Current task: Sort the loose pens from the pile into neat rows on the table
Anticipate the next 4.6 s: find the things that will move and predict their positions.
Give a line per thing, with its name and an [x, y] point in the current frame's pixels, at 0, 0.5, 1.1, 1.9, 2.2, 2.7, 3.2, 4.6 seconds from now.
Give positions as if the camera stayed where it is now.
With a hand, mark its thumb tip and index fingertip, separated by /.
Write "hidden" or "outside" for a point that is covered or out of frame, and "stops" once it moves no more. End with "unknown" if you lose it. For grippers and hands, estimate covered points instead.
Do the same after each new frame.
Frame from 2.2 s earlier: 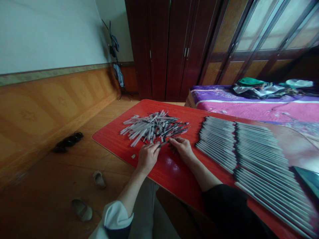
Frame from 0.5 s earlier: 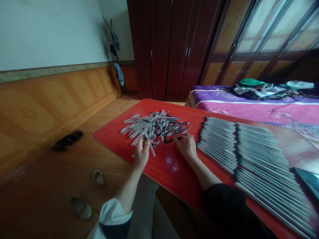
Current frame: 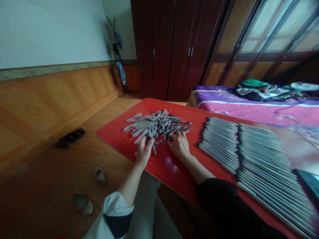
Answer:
left hand: [153, 138]/[153, 137] [153, 138]/[154, 138] [153, 138]/[154, 138] [152, 137]/[152, 136] [146, 136]/[148, 137] [147, 136]/[147, 136] [149, 137]/[148, 137] [150, 137]/[148, 138]
right hand: [168, 140]/[169, 139] [164, 139]/[166, 139] [161, 138]/[163, 138] [172, 139]/[171, 140] [169, 145]/[166, 144] [165, 147]/[164, 146] [165, 147]/[164, 147] [163, 146]/[162, 146]

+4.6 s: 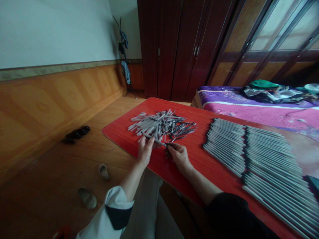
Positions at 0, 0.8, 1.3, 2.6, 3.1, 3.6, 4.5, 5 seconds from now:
grey pen with black tip: [156, 141] [159, 143] [211, 158] [220, 166] stops
left hand: [155, 137]/[153, 137] [157, 138]/[155, 138] [158, 139]/[157, 136] [147, 138]/[148, 136] [151, 139]/[153, 135] [148, 128]/[149, 126] [154, 136]/[154, 134] [153, 137]/[152, 136]
right hand: [167, 146]/[166, 146] [167, 149]/[165, 148] [226, 168]/[223, 167] [188, 153]/[185, 151] [176, 140]/[172, 140] [177, 139]/[173, 139] [176, 139]/[173, 140] [176, 133]/[173, 131]

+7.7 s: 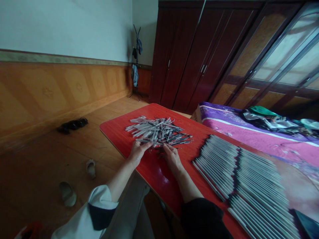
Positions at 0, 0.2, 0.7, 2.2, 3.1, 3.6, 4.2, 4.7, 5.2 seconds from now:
grey pen with black tip: [149, 142] [152, 144] [156, 148] [149, 143] [155, 145] [155, 149] stops
left hand: [153, 142]/[152, 142] [157, 143]/[155, 142] [159, 152]/[163, 152] [153, 145]/[154, 144] [157, 147]/[158, 146] [158, 150]/[159, 150] stops
right hand: [164, 143]/[160, 145] [166, 143]/[162, 146] [167, 143]/[166, 152] [166, 145]/[165, 145] [167, 143]/[166, 142] [168, 141]/[167, 141] [167, 143]/[166, 141] [166, 143]/[165, 142] [166, 143]/[165, 144]

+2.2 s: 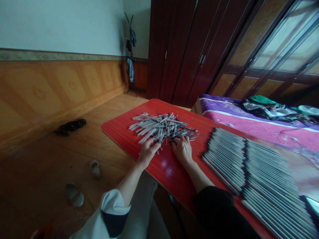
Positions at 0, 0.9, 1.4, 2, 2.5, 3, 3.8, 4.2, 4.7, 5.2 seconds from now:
grey pen with black tip: [156, 142] [163, 144] [164, 147] stops
left hand: [161, 143]/[161, 142] [166, 145]/[166, 144] [167, 148]/[167, 148] [168, 150]/[168, 150] stops

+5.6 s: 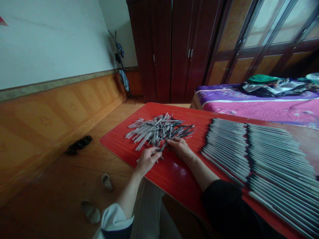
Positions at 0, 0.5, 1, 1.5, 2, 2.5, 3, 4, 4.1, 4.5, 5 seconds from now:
grey pen with black tip: [160, 151] [160, 151] [161, 151] [161, 151] [160, 151] [161, 152] [161, 151] [150, 150] [150, 150] [151, 150] [145, 146]
left hand: [162, 152]/[163, 153] [162, 152]/[164, 152] [162, 152]/[163, 153] [162, 152]/[163, 152] [161, 152]/[163, 153] [162, 153]/[164, 153] [162, 153]/[164, 153] [153, 145]/[154, 144] [153, 146]/[155, 144] [153, 145]/[155, 145] [143, 143]/[143, 141]
right hand: [167, 140]/[166, 142] [167, 139]/[166, 141] [167, 140]/[166, 143] [167, 139]/[166, 141] [166, 139]/[166, 143] [165, 139]/[167, 144] [165, 139]/[167, 144] [157, 140]/[157, 136] [158, 138]/[157, 134] [168, 151]/[168, 151] [164, 150]/[168, 153]

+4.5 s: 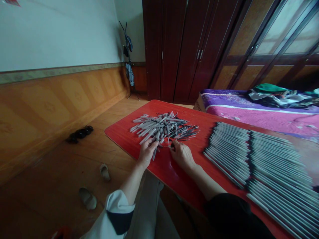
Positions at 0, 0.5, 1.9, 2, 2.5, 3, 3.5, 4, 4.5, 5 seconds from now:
grey pen with black tip: [156, 145] [151, 141] [156, 142] [156, 142] [157, 141] [156, 141] [158, 143] [162, 144] [271, 224] hidden
left hand: [159, 141]/[161, 140] [150, 137]/[149, 136] [155, 139]/[153, 139] [155, 139]/[154, 139] [155, 138]/[154, 139] [155, 138]/[154, 139] [157, 139]/[156, 139] [158, 140]/[157, 139] stops
right hand: [172, 148]/[171, 148] [169, 147]/[172, 149] [166, 148]/[167, 151] [166, 148]/[167, 152] [166, 146]/[167, 148] [167, 146]/[167, 147] [166, 148]/[164, 151] [170, 151]/[167, 153] outside unknown

